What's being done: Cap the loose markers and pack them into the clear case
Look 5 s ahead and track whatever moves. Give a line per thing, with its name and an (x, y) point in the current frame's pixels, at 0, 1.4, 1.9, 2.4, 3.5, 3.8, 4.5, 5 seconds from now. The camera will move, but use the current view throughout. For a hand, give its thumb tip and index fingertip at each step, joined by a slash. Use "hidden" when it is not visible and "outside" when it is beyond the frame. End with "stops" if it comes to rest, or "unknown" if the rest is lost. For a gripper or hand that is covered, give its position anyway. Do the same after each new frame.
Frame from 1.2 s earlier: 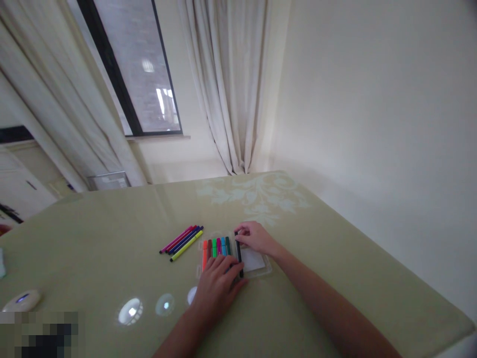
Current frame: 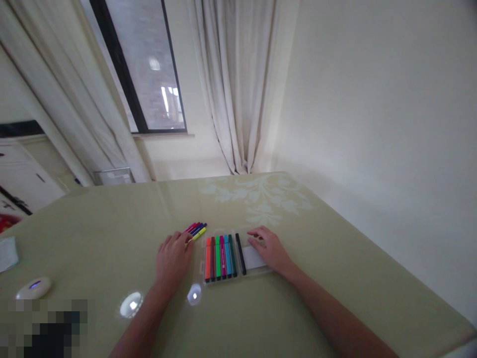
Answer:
yellow marker: (196, 236) (249, 253) (241, 250) (240, 251) (244, 257) stops
purple marker: (198, 229) (198, 229) (198, 229) (198, 229) (198, 235) (199, 238) (241, 247) (253, 248)
left hand: (190, 240)/(192, 240) (247, 271)/(248, 258) (249, 272)/(254, 265) (250, 272)/(254, 263) (192, 241)/(193, 243) (193, 240)/(193, 240) (238, 253)/(240, 249) (250, 276)/(260, 264)
right hand: (250, 239)/(247, 236) (249, 231)/(248, 225) (242, 235)/(238, 229) (243, 240)/(238, 235) (246, 237)/(241, 229) (243, 240)/(240, 233) (243, 238)/(240, 238) (250, 234)/(248, 226)

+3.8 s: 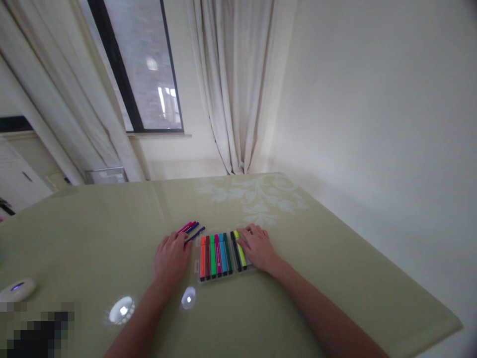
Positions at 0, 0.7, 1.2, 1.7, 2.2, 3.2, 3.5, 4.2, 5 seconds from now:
purple marker: (195, 236) (237, 241) (249, 243) (245, 245) (244, 248) stops
dark blue marker: (192, 228) (192, 228) (192, 228) (192, 228) (192, 228) (192, 228) (190, 231) (204, 230) (248, 243)
left hand: (188, 239)/(188, 239) (234, 251)/(236, 247) (246, 275)/(255, 262) (245, 273)/(253, 265) (246, 276)/(254, 267) (200, 240)/(203, 239) (182, 240)/(182, 238) (198, 238)/(198, 241) (251, 271)/(257, 261)
right hand: (239, 239)/(236, 232) (239, 236)/(236, 236) (246, 233)/(244, 225) (241, 237)/(237, 230) (243, 236)/(238, 231) (248, 234)/(244, 226) (250, 232)/(246, 225) (245, 232)/(241, 227) (243, 231)/(244, 227)

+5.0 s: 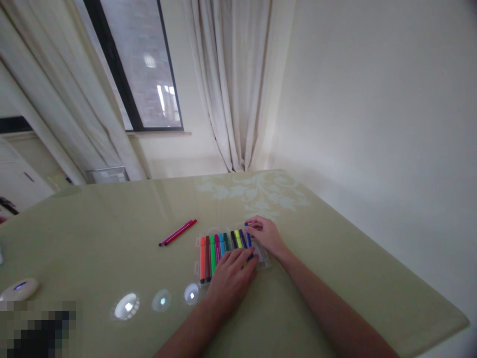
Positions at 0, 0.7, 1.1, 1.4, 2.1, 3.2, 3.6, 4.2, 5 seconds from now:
red marker: (180, 233) (180, 233) (180, 233) (180, 233) (186, 226) (192, 232) (233, 239) (254, 240) (255, 244)
left hand: (253, 268)/(259, 258) (253, 269)/(260, 261) (252, 270)/(260, 260) (252, 273)/(260, 265) (181, 236)/(181, 237) (187, 237)/(192, 233) (230, 247)/(235, 246) (256, 274)/(264, 264) (253, 271)/(259, 257)
right hand: (244, 228)/(245, 224) (246, 234)/(240, 234) (251, 228)/(244, 227) (249, 231)/(242, 230) (257, 223)/(249, 221) (247, 231)/(241, 229) (243, 230)/(240, 228) (252, 227)/(250, 222) (251, 230)/(250, 226)

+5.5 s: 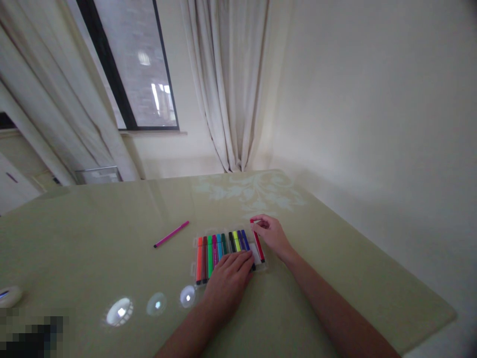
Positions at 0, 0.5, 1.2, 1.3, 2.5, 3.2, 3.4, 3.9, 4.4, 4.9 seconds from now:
pink marker: (171, 235) (171, 235) (171, 235) (171, 235) (243, 243) (259, 249) (259, 250) (259, 249) (258, 249) (254, 248)
left hand: (249, 272)/(256, 258) (247, 274)/(260, 260) (252, 274)/(260, 259) (224, 249)/(228, 243) (242, 262)/(243, 253) (255, 284)/(268, 266) (256, 285)/(268, 266) (252, 283)/(268, 267) (250, 278)/(266, 265) (250, 273)/(261, 263)
right hand: (251, 225)/(250, 222) (249, 232)/(246, 231) (249, 234)/(247, 233) (250, 233)/(248, 232) (247, 233)/(245, 226) (252, 235)/(248, 230) (254, 237)/(251, 232) (255, 239)/(251, 233) (254, 237)/(250, 232) (250, 237)/(248, 231)

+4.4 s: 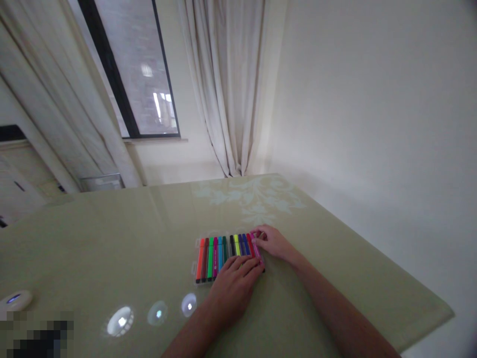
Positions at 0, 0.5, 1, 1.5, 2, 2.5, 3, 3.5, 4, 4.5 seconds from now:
left hand: (251, 280)/(266, 267) (251, 275)/(260, 266) (251, 275)/(260, 264) (254, 276)/(258, 255) (205, 245)/(203, 233) (213, 240)/(216, 234) (227, 247)/(216, 234) (223, 253)/(223, 241) (218, 255)/(221, 241) (217, 253)/(222, 242)
right hand: (254, 240)/(250, 235) (250, 240)/(248, 234) (249, 237)/(246, 234) (249, 237)/(245, 230) (251, 234)/(254, 240) (248, 230)/(240, 223) (232, 258)/(230, 242) (242, 249)/(243, 219) (243, 248)/(238, 232) (243, 248)/(238, 232)

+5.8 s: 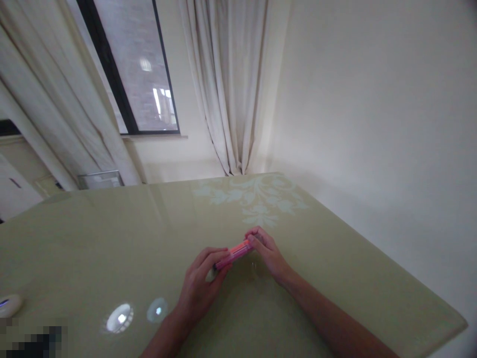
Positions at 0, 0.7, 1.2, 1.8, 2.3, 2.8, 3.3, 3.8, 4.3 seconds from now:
left hand: (227, 264)/(230, 254) (229, 262)/(227, 255) (222, 255)/(224, 255) (231, 266)/(233, 251) (238, 270)/(237, 251) (235, 268)/(239, 250) (239, 268)/(242, 251) (236, 270)/(237, 251) (227, 273)/(234, 250)
right hand: (248, 235)/(247, 240) (245, 243)/(246, 244) (244, 245)/(245, 245) (238, 265)/(237, 251) (238, 270)/(231, 263) (241, 271)/(228, 267) (241, 274)/(229, 267) (240, 271)/(232, 261) (247, 277)/(234, 278)

